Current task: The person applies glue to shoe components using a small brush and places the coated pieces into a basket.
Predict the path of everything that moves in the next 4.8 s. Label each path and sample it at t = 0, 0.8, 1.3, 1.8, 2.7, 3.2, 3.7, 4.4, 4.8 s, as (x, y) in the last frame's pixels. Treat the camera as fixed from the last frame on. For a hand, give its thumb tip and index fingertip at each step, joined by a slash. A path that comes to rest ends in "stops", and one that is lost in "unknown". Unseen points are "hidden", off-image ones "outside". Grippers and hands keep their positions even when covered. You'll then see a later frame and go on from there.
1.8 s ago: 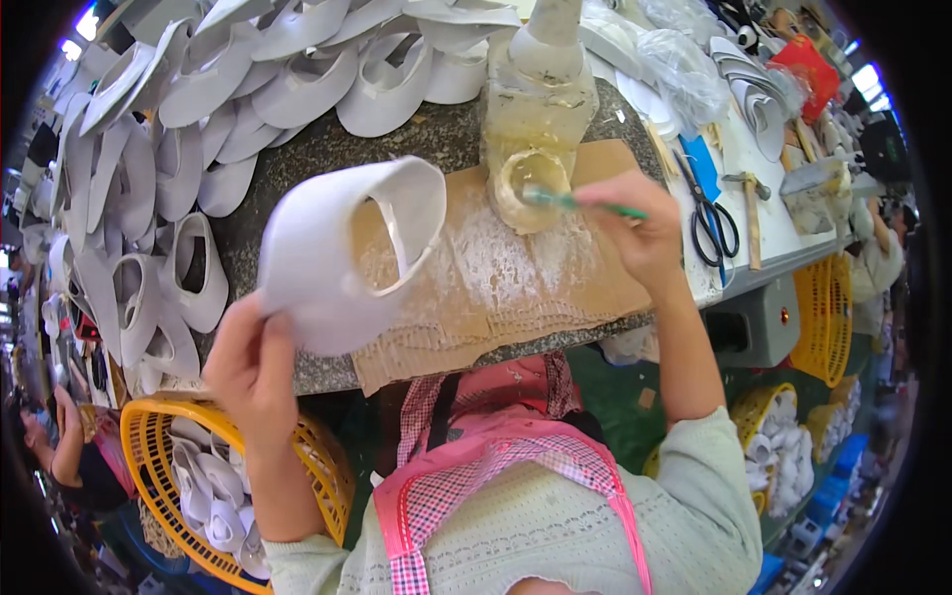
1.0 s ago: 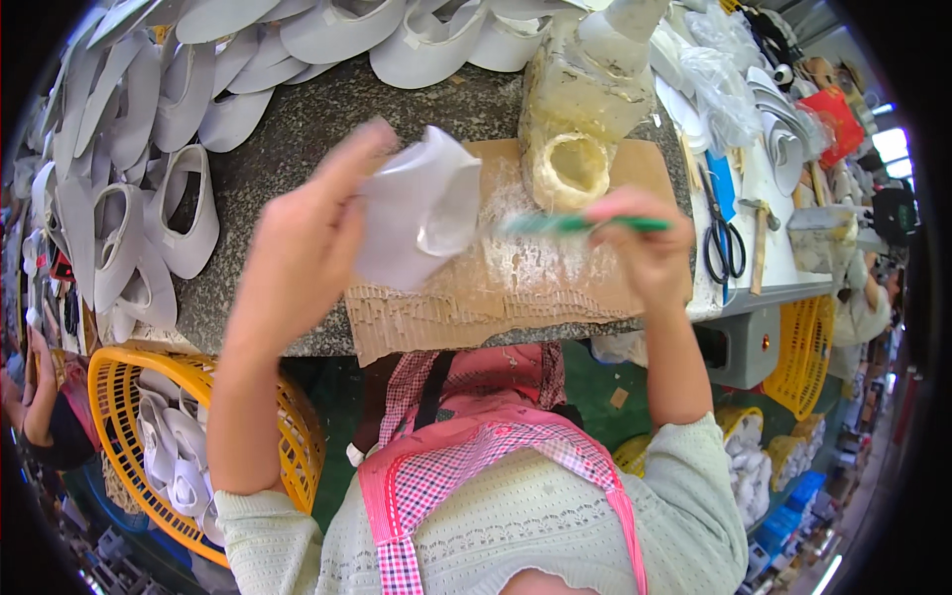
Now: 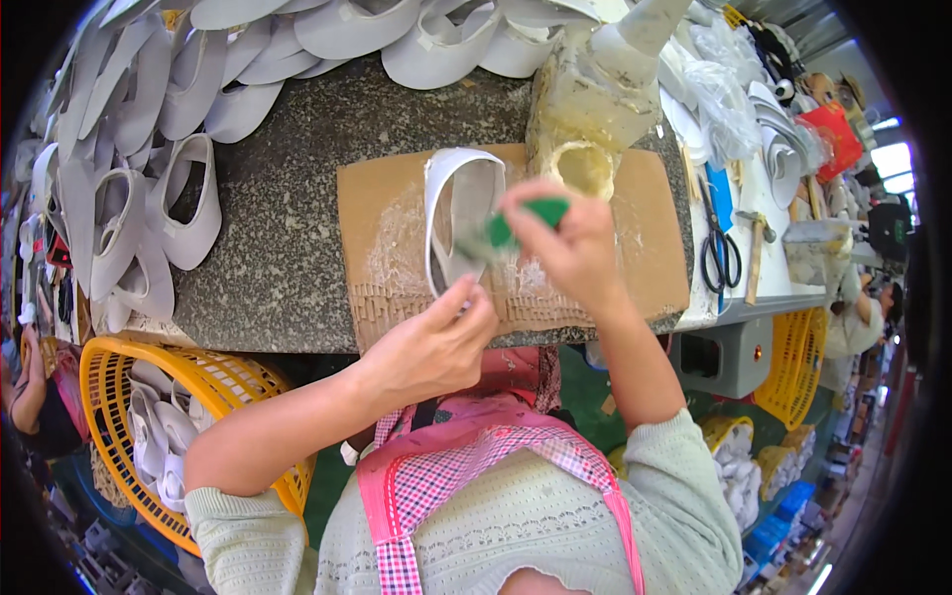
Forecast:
green glue brush: (509, 228) (415, 285) (437, 289) (479, 262) (522, 303) (588, 290) (509, 300) (622, 229) (622, 174)
white shoe upper: (464, 220) (415, 249) (413, 249) (418, 242) outside hidden hidden hidden hidden
white shoe upper: hidden hidden hidden hidden hidden hidden hidden (291, 259) (425, 343)
left hand: (460, 341)/(467, 310) (398, 344)/(404, 321) (398, 342)/(403, 323) (393, 333)/(398, 315) outside (114, 76)/(120, 67) (240, 419)/(222, 397) (200, 348)/(157, 303) (362, 357)/(369, 289)
right hand: (515, 208)/(508, 200) (436, 280)/(415, 274) (454, 289)/(439, 292) (483, 274)/(470, 266) (551, 287)/(542, 273) (613, 270)/(606, 260) (539, 273)/(522, 257) (641, 230)/(645, 212) (642, 166)/(641, 152)

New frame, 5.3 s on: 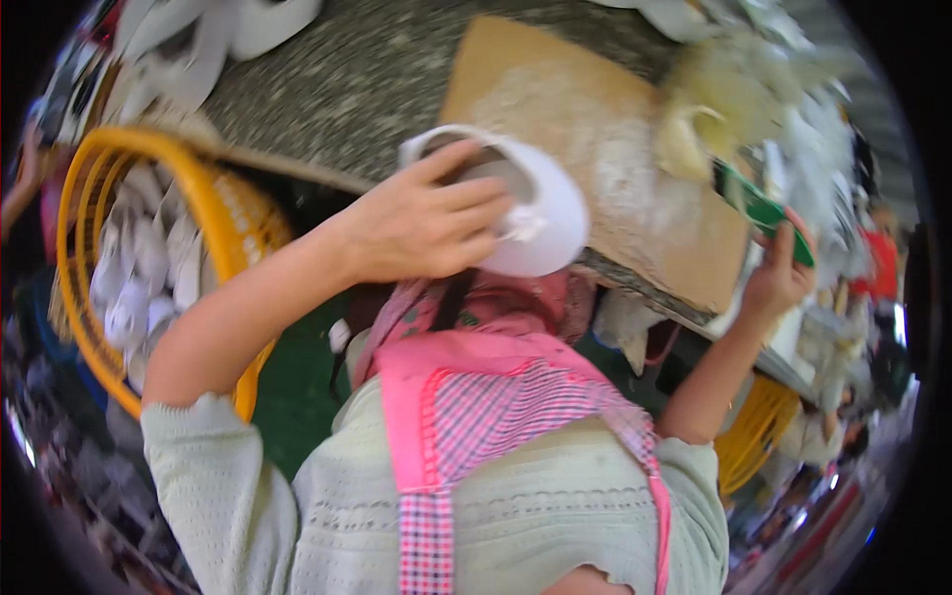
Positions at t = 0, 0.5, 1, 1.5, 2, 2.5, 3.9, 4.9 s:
green glue brush: (763, 211) (643, 188) (611, 185) (729, 176) (617, 185) (701, 175) (632, 196) (578, 173)
white shoe upper: (503, 201) (505, 131) (513, 132) (537, 96) (527, 91) (533, 73) (596, 90) (541, 100)
left hand: (464, 245)/(464, 224) (496, 181)/(502, 155) (451, 188)/(471, 155) (533, 166)/(522, 106) (454, 15)/(520, 78) (555, 25)/(535, 63) outside/(586, 44) (444, 121)/(463, 117)
right hand: (778, 217)/(782, 202) (660, 186)/(659, 170) (616, 196)/(616, 178) (740, 187)/(744, 176) (638, 181)/(641, 161) (703, 189)/(710, 177) (648, 200)/(654, 186) (619, 201)/(625, 181)

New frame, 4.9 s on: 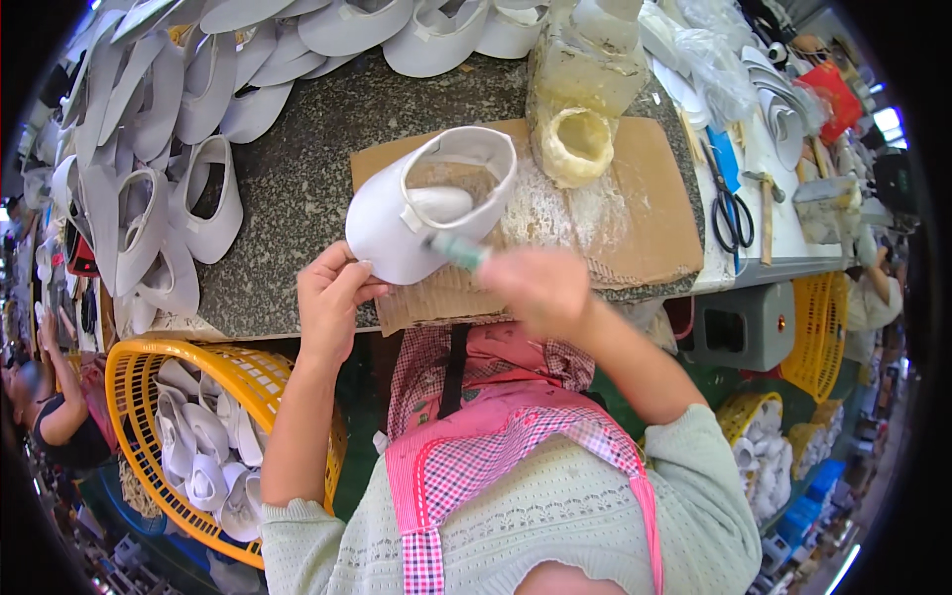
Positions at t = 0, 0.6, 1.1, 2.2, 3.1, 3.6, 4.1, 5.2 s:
green glue brush: (473, 257) (639, 172) (519, 196) (513, 156) (429, 263) (455, 280) (481, 253) (526, 276)
white shoe upper: (428, 204) (520, 218) (431, 193) (464, 199) (430, 233) (432, 234) (432, 229) (151, 3)
left hand: (366, 264)/(378, 253) (485, 289)/(506, 261) (367, 192)/(410, 141) (501, 303)/(492, 281) (426, 331)/(433, 300) (424, 335)/(429, 310) (419, 326)/(426, 301) (101, 69)/(133, 49)
right hand: (522, 256)/(510, 244) (664, 170)/(664, 157) (531, 202)/(520, 190) (515, 162)/(514, 147) (460, 257)/(439, 255) (478, 271)/(462, 274) (497, 256)/(485, 250) (550, 254)/(539, 246)

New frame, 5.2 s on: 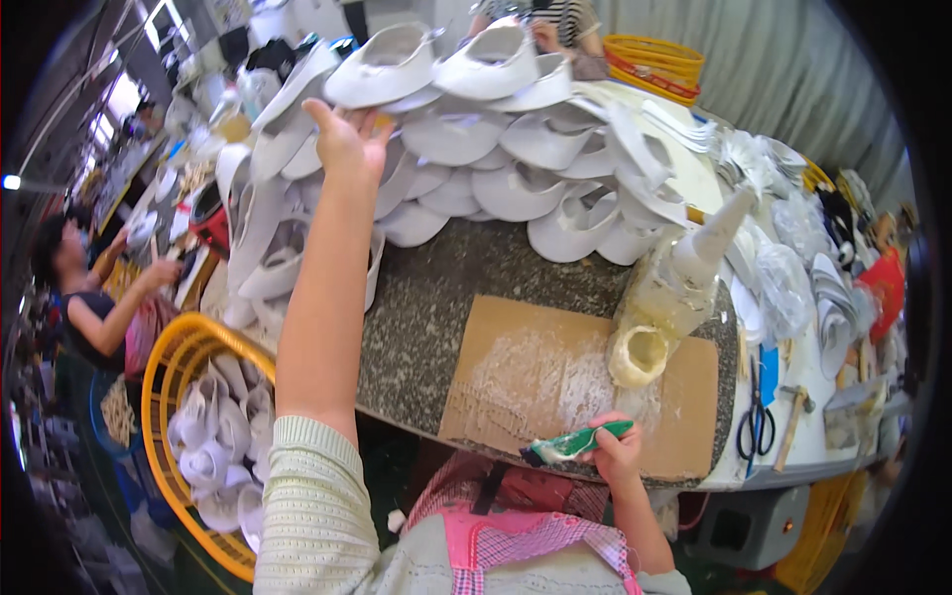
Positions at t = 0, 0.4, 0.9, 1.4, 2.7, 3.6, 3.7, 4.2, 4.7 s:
green glue brush: (576, 442) (630, 414) (624, 408) (678, 368) (574, 323) (702, 382) (638, 376) (552, 432) (689, 365)
white shoe upper: hidden hidden hidden (264, 294) (528, 359) (541, 362) (552, 356) (515, 347) (542, 357)
left hand: (323, 98)/(351, 98) (206, 354)/(201, 344) (276, 447)/(259, 445) (263, 358)/(256, 335) (512, 397)/(506, 379) (524, 361)/(524, 351) (514, 334)/(533, 345) (450, 308)/(504, 326) (507, 406)/(516, 384)
right hand: (600, 432)/(594, 423) (652, 408)/(649, 395) (647, 401)/(642, 388) (694, 367)/(697, 354) (579, 337)/(571, 328) (711, 376)/(711, 367) (655, 379)/(658, 366) (566, 439)/(561, 433) (700, 369)/(700, 358)

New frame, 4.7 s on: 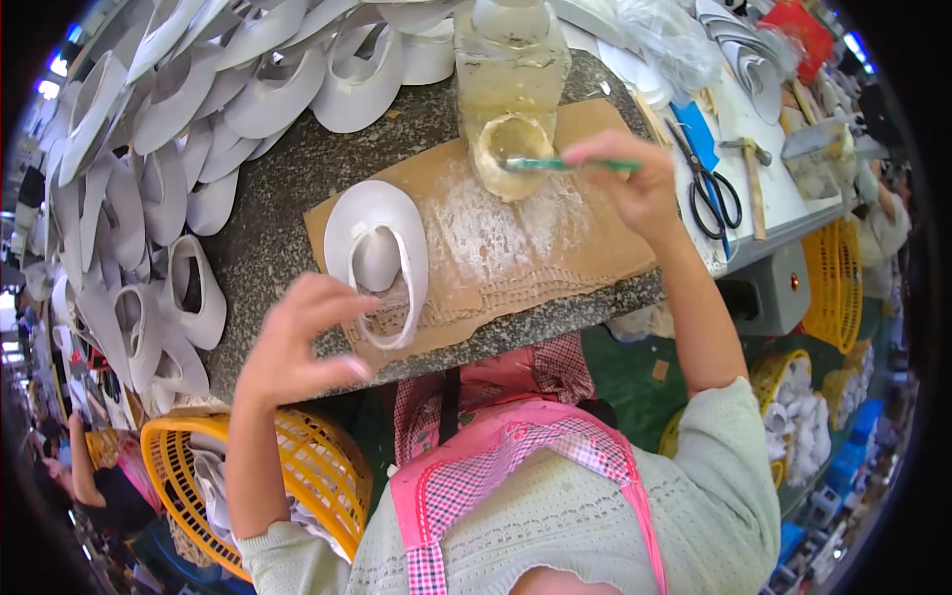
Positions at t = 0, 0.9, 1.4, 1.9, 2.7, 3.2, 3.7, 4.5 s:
green glue brush: (573, 164) (477, 316) (437, 323) (527, 189) (541, 158) (582, 242) (413, 238) (480, 217)
white shoe upper: (376, 259) (386, 286) (387, 282) (386, 281) (428, 263) (328, 264) (335, 249) (427, 229)
left hand: (371, 340)/(370, 305) (371, 263)/(396, 225) (341, 349)/(337, 334) (342, 337)/(338, 316) (388, 303)/(393, 243) (267, 299)/(260, 249) (291, 238)/(305, 191) (463, 338)/(454, 308)
right hand: (592, 161)/(584, 148) (489, 319)/(480, 310) (458, 321)/(442, 311) (528, 199)/(522, 181) (561, 160)/(552, 147) (603, 228)/(596, 212) (436, 253)/(415, 252) (486, 205)/(475, 194)

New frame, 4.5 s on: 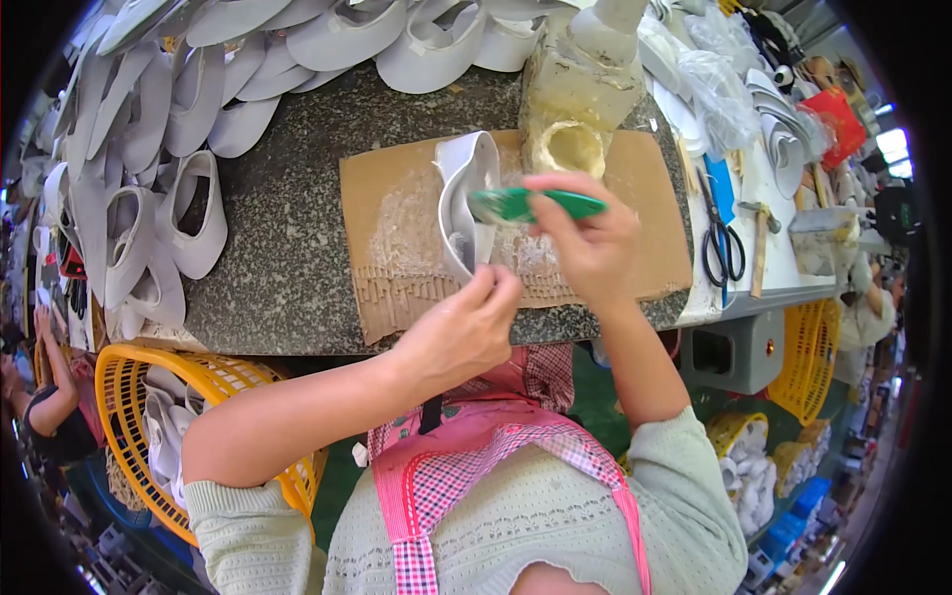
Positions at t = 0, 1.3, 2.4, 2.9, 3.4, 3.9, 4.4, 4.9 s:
green glue brush: (535, 205) (423, 286) (565, 263) (546, 274) (574, 254) (534, 279) (553, 262) (594, 159)
white shoe upper: (469, 205) (415, 244) (392, 200) hidden hidden hidden hidden hidden
white shoe upper: hidden hidden hidden hidden hidden hidden (246, 238) (338, 223)
left hand: (480, 322)/(478, 290) (410, 342)/(415, 320) (348, 265)/(347, 263) unknown
right hand: (544, 196)/(537, 183) (456, 293)/(439, 287) (594, 249)/(588, 237) (578, 259)/(573, 248) (612, 238)/(597, 228) (565, 251)/(551, 235) (600, 245)/(589, 231) (608, 166)/(606, 148)

